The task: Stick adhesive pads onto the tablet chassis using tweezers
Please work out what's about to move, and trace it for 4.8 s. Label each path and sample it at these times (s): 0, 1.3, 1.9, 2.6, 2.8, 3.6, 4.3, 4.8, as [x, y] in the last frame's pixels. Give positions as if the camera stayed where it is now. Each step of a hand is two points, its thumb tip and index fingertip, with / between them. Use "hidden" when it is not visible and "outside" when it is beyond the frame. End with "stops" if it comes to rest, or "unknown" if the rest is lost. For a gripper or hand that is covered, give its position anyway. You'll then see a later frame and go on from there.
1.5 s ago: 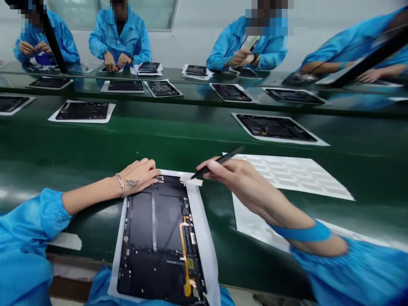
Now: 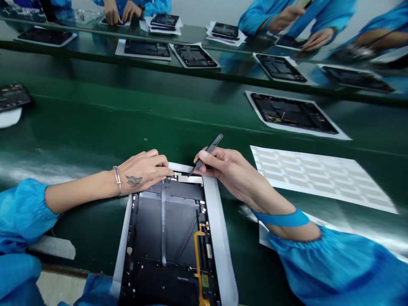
black tweezers: [206, 155] [207, 153] [210, 165] [222, 171] [226, 198] [217, 204] [243, 166] [214, 172]
left hand: [165, 177]/[170, 177] [160, 175]/[173, 176] [160, 175]/[171, 175] [159, 175]/[171, 176] [162, 175]/[172, 176] [161, 175]/[173, 176] [175, 177]/[198, 179] [158, 177]/[174, 178]
right hand: [196, 152]/[202, 165] [194, 151]/[200, 164] [194, 164]/[190, 171] [205, 173]/[198, 176] [206, 194]/[199, 189] [201, 197]/[193, 191] [221, 165]/[210, 167] [201, 174]/[193, 176]

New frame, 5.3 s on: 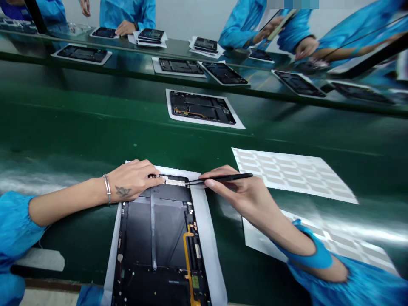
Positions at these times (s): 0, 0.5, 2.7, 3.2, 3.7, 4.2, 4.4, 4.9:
black tweezers: [220, 178] [243, 179] outside [387, 249] [374, 256] [362, 245] [364, 243] [382, 246]
black tablet chassis on white liner: [159, 245] [163, 250] [1, 84] stops
black tablet chassis on white liner: [201, 107] [201, 107] [161, 97] [167, 136] [181, 235] stops
left hand: [147, 182]/[161, 183] [165, 176]/[171, 177] [139, 89]/[132, 86] unknown
right hand: [201, 180]/[199, 184] [220, 178]/[210, 172] [370, 225]/[344, 209] [366, 244]/[325, 231] [351, 250]/[319, 242] [343, 238]/[313, 236] [339, 236]/[313, 237] [371, 240]/[334, 238]

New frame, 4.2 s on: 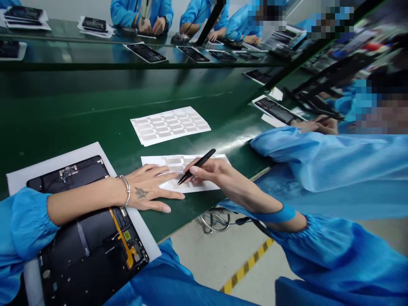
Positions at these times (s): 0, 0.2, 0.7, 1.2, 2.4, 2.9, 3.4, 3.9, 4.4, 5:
black tweezers: [197, 167] [198, 165] [199, 164] [100, 150] [86, 156] [85, 156] [85, 155] [91, 153] [85, 167] [96, 158]
black tablet chassis on white liner: [86, 234] [86, 234] [86, 234] [80, 260] [65, 258] [65, 257] [66, 258] [72, 251] stops
silver adhesive pad: [177, 184] [179, 183] [175, 180] [90, 180] [88, 182] [91, 180] stops
left hand: [169, 211]/[182, 198] [170, 208]/[182, 195] [169, 211]/[182, 199] [61, 193]/[69, 183] [66, 192]/[78, 187] [65, 192]/[78, 187] [65, 193]/[80, 184] stops
right hand: [187, 169]/[184, 173] [187, 168]/[185, 173] [192, 163]/[188, 169] [83, 153]/[100, 161] [74, 158]/[93, 168] [70, 159]/[93, 168] [72, 159]/[91, 168] [76, 158]/[91, 165] [71, 172]/[81, 179] [83, 163]/[90, 169]

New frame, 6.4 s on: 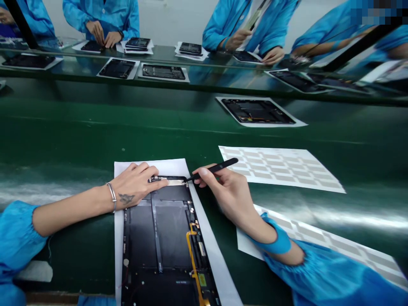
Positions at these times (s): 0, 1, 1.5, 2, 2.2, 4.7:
black tweezers: [212, 169] [197, 178] [207, 179] [233, 167] [240, 166] hidden
black tablet chassis on white liner: [166, 245] [166, 248] [165, 247] [165, 245] [167, 244] [45, 96]
black tablet chassis on white liner: [257, 110] [257, 110] [257, 110] [257, 110] [257, 110] [202, 102]
left hand: [147, 186]/[166, 182] [145, 187]/[160, 187] [147, 186]/[161, 187] [163, 178]/[164, 178] [168, 179]/[172, 178] [175, 111]/[176, 108]
right hand: [198, 169]/[194, 176] [186, 180]/[181, 188] [194, 182]/[187, 182] [217, 166]/[206, 168] [223, 166]/[212, 166] unknown

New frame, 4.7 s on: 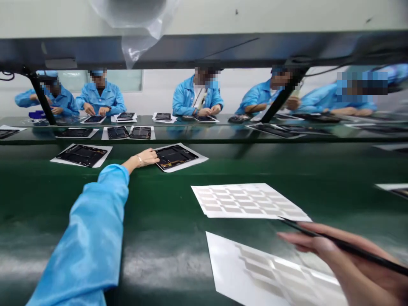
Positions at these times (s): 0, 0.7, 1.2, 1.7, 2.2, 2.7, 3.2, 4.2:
black tweezers: hidden [322, 277] [303, 266] [295, 261] [354, 254] [166, 204] stops
black tablet chassis on white liner: [175, 156] [153, 277] [156, 285] [156, 285] [156, 285] [151, 304] [150, 302] [150, 300]
silver adhesive pad: hidden hidden [267, 276] [267, 277] [276, 247] [156, 224] stops
left hand: [157, 163]/[158, 161] outside outside/[276, 302] outside/[277, 305] [217, 270]/[231, 255] [140, 226]/[146, 225] [141, 227]/[148, 227] [141, 227]/[150, 227]

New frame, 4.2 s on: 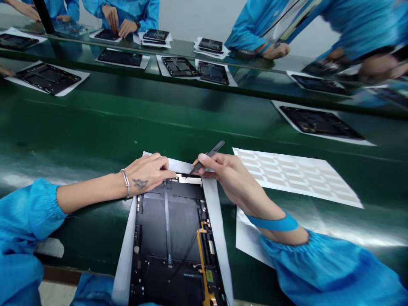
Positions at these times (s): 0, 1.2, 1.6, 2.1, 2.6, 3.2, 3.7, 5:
black tweezers: [207, 158] [212, 159] [205, 166] [207, 172] [236, 167] [236, 164] [216, 173] [245, 162]
left hand: [164, 176]/[173, 177] [161, 176]/[174, 176] [164, 177]/[174, 176] [164, 177]/[172, 176] [168, 177]/[178, 177] [176, 178]/[196, 179] [160, 180]/[176, 180] [177, 173]/[182, 173]
right hand: [196, 155]/[201, 171] [200, 158]/[197, 168] [193, 166]/[187, 174] [193, 173]/[186, 175] [222, 165]/[213, 172] [227, 159]/[215, 164] [204, 173]/[195, 177] [236, 158]/[225, 161]

